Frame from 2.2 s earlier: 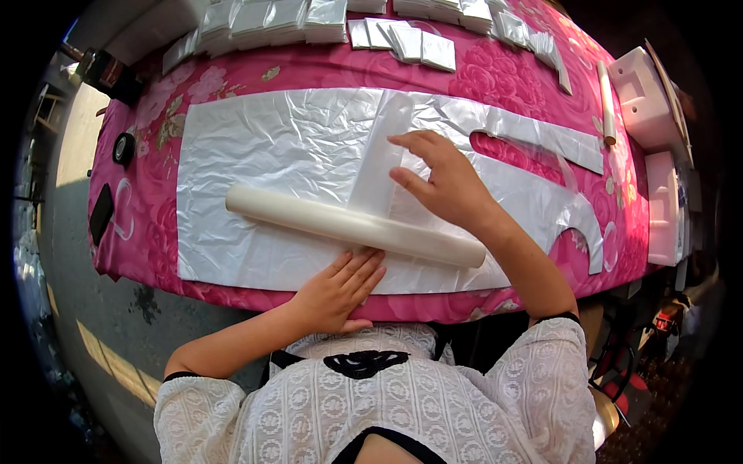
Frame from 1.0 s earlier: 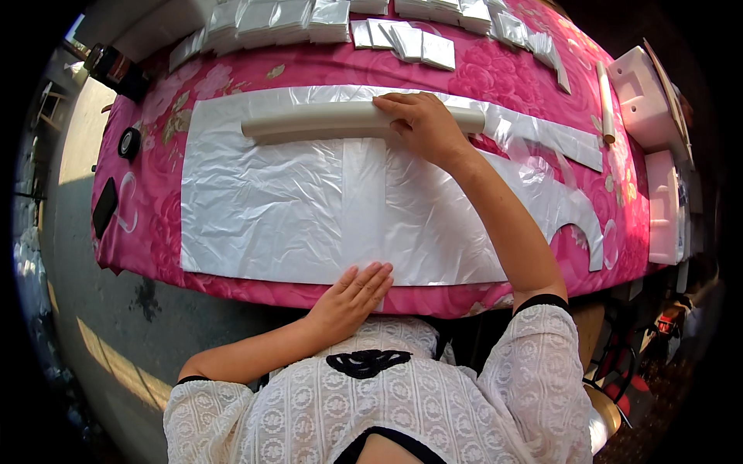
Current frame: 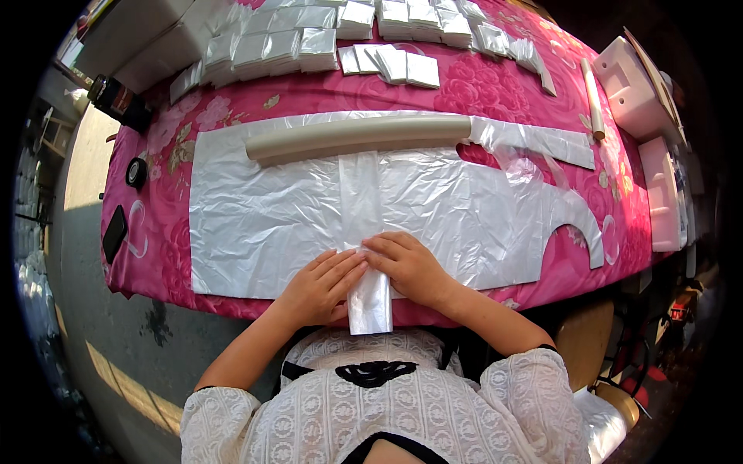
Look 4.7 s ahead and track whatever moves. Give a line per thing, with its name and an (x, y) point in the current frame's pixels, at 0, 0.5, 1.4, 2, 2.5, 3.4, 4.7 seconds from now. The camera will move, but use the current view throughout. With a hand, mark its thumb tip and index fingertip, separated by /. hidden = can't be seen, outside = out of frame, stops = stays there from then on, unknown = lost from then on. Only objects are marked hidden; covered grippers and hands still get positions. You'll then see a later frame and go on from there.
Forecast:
folded translucent plastic apron: (365, 238) (374, 239) (370, 201) (369, 201) (373, 203) (370, 235) (384, 230)
left hand: (348, 296)/(364, 267) (354, 283)/(370, 257) (359, 246)/(342, 202) (383, 274)/(370, 222) (361, 252)/(365, 244) (362, 248)/(353, 221) (406, 259)/(374, 194)
right hand: (384, 270)/(366, 251) (393, 262)/(377, 246) (393, 226)/(394, 228) (391, 236)/(389, 204) (402, 220)/(382, 204) (389, 236)/(393, 237) (389, 216)/(396, 232)

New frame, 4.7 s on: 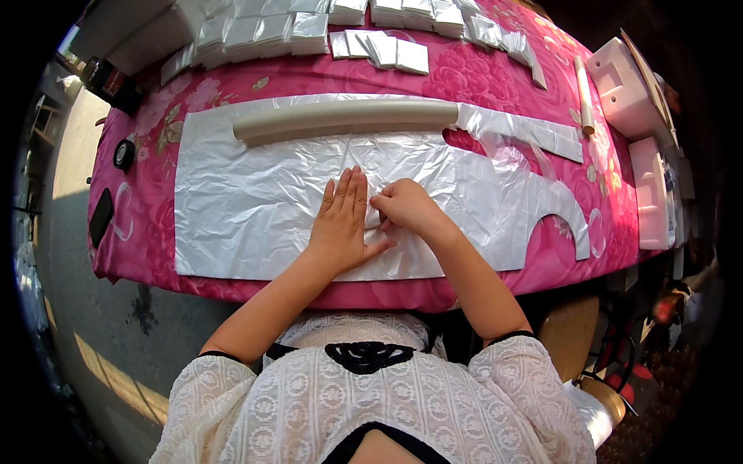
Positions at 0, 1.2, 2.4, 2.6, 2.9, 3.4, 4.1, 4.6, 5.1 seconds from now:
white plastic tube: (346, 116) (346, 116) (346, 116) (346, 116) (346, 116) (346, 121) (342, 181) stops
folded translucent plastic apron: (367, 211) (330, 223) (412, 54) (417, 54) stops
left hand: (389, 242)/(359, 176) (313, 326)/(320, 315) (292, 328)/(292, 312) (290, 328)/(292, 309) (272, 331)/(284, 322) (357, 141)/(374, 111) (354, 257)/(365, 236) (374, 318)/(392, 275) (377, 334)/(404, 307)
right hand: (373, 199)/(379, 215) (293, 238)/(302, 191) (414, 52)/(421, 59) (413, 75)/(438, 58) (460, 188)/(482, 156) (505, 194)/(530, 173) (446, 229)/(440, 214) (473, 276)/(489, 264) (445, 309)/(456, 266)

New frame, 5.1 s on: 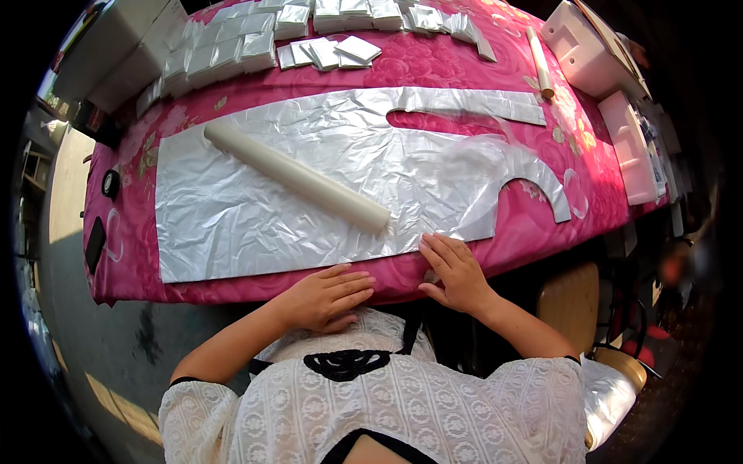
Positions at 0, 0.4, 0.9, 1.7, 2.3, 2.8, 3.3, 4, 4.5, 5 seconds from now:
white plastic tube: (295, 175) (295, 175) (299, 182) (378, 211) (375, 212) (384, 198) (383, 193) (389, 197) stops
thin translucent plastic apron sheet: (337, 180) (337, 180) (346, 176) (343, 180) (333, 181) (345, 179) (345, 179) (354, 181) (343, 189) (327, 197)
left hand: (353, 322)/(373, 290) (324, 257)/(341, 229) (289, 193)/(311, 173) (376, 247)/(389, 206) (396, 252)/(391, 210) (412, 228)/(408, 199) (412, 220)/(411, 195) (415, 217)/(425, 192) (301, 219)/(302, 214) (313, 239)/(296, 207)
right hand: (419, 290)/(421, 244) (410, 229)/(406, 191) (544, 180)/(556, 164) (543, 171)/(549, 156) (432, 81)/(429, 77) (412, 130)/(407, 119) (426, 206)/(422, 174) (513, 184)/(524, 186) (344, 317)/(330, 278) (340, 266)/(340, 245)

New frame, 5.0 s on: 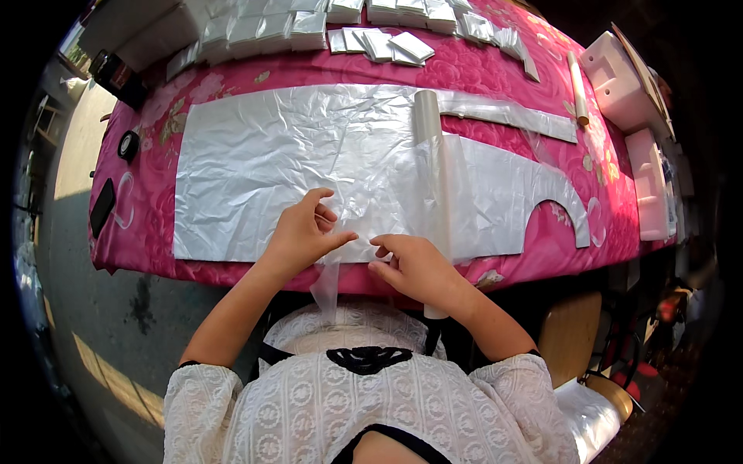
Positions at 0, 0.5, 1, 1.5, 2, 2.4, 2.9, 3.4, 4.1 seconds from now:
thin translucent plastic apron sheet: (366, 191) (372, 193) (381, 189) (386, 182) (363, 176) (371, 170) (371, 170) (369, 166) (376, 161)
left hand: (348, 233)/(332, 197) (361, 227)/(364, 201) (350, 221)/(356, 202) (327, 214)/(324, 213) (223, 193)/(223, 198) (378, 206)/(392, 173) (410, 230)/(405, 180) stops
right hand: (375, 265)/(375, 242) (380, 242)/(379, 230) (402, 231)/(402, 234) (619, 192)/(624, 190) (422, 290)/(430, 292) (421, 290)/(430, 292) (424, 245)/(444, 252) (451, 93)/(443, 92) (602, 89)/(588, 69)

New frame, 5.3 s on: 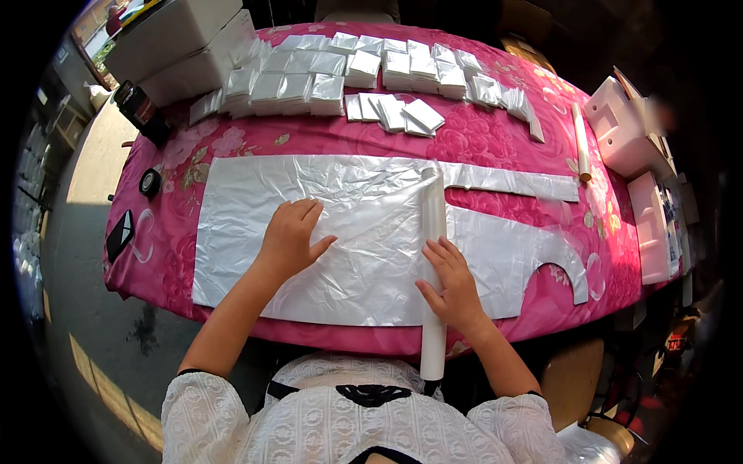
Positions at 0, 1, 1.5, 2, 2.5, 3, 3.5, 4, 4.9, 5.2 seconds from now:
white plastic tube: (434, 274) (429, 272) (422, 270) (427, 272) (320, 271) (269, 262) (237, 253) (237, 236) (322, 257) (322, 298)
thin translucent plastic apron sheet: (354, 238) (343, 238) (348, 244) (369, 249) (306, 243) (268, 236) (235, 236) (234, 204) (332, 220) (341, 261)
left hand: (328, 237)/(321, 202) (224, 243)/(232, 226) (393, 165)/(394, 153) (382, 172)/(398, 183) (205, 278)/(213, 265) (225, 340)/(225, 329) (248, 336)/(206, 306) (230, 335)/(254, 315) (316, 314)/(314, 299) (296, 347)/(322, 341)
right hand: (420, 283)/(426, 250) (415, 280)/(414, 262) (411, 280)/(409, 262) (435, 292)/(431, 265) (272, 370)/(247, 351) (244, 277)/(226, 255) (224, 275)/(212, 252) (205, 222)/(228, 192) (302, 248)/(314, 238) (380, 168)/(385, 163)

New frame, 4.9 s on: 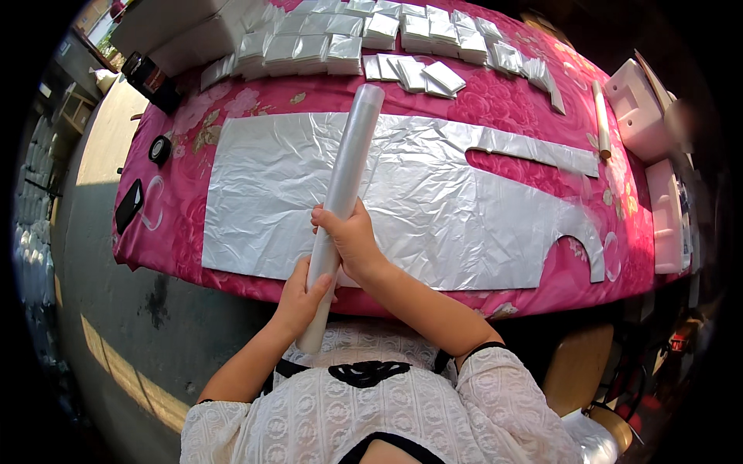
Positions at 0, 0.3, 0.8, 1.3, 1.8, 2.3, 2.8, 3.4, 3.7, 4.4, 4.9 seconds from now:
white plastic tube: (337, 218) (335, 261) (331, 273) (302, 324) (368, 228) (370, 225) (433, 195) (386, 138) stops
thin translucent plastic apron sheet: (347, 180) (356, 224) (349, 242) (417, 195) (386, 201) (387, 199) (380, 218) (380, 223) (380, 222) (380, 240) (382, 200)
left hand: (329, 278)/(326, 262) (307, 312)/(334, 307) (304, 328)/(329, 320) (252, 367)/(263, 352) (360, 305)/(377, 263) (378, 328)/(389, 275) (376, 317)/(390, 277) (369, 319)/(392, 296) (352, 321)/(367, 309) (362, 274)/(373, 242) (383, 265)/(379, 217)
right hand: (316, 207)/(328, 198) (398, 127)/(402, 123) (382, 169)/(386, 175) (465, 120)/(465, 126) (408, 133)/(411, 139) (390, 233)/(383, 199) (467, 223)/(459, 192) (414, 147)/(397, 122) (402, 257)/(376, 238) (403, 258)/(388, 245) (396, 218)/(399, 229)

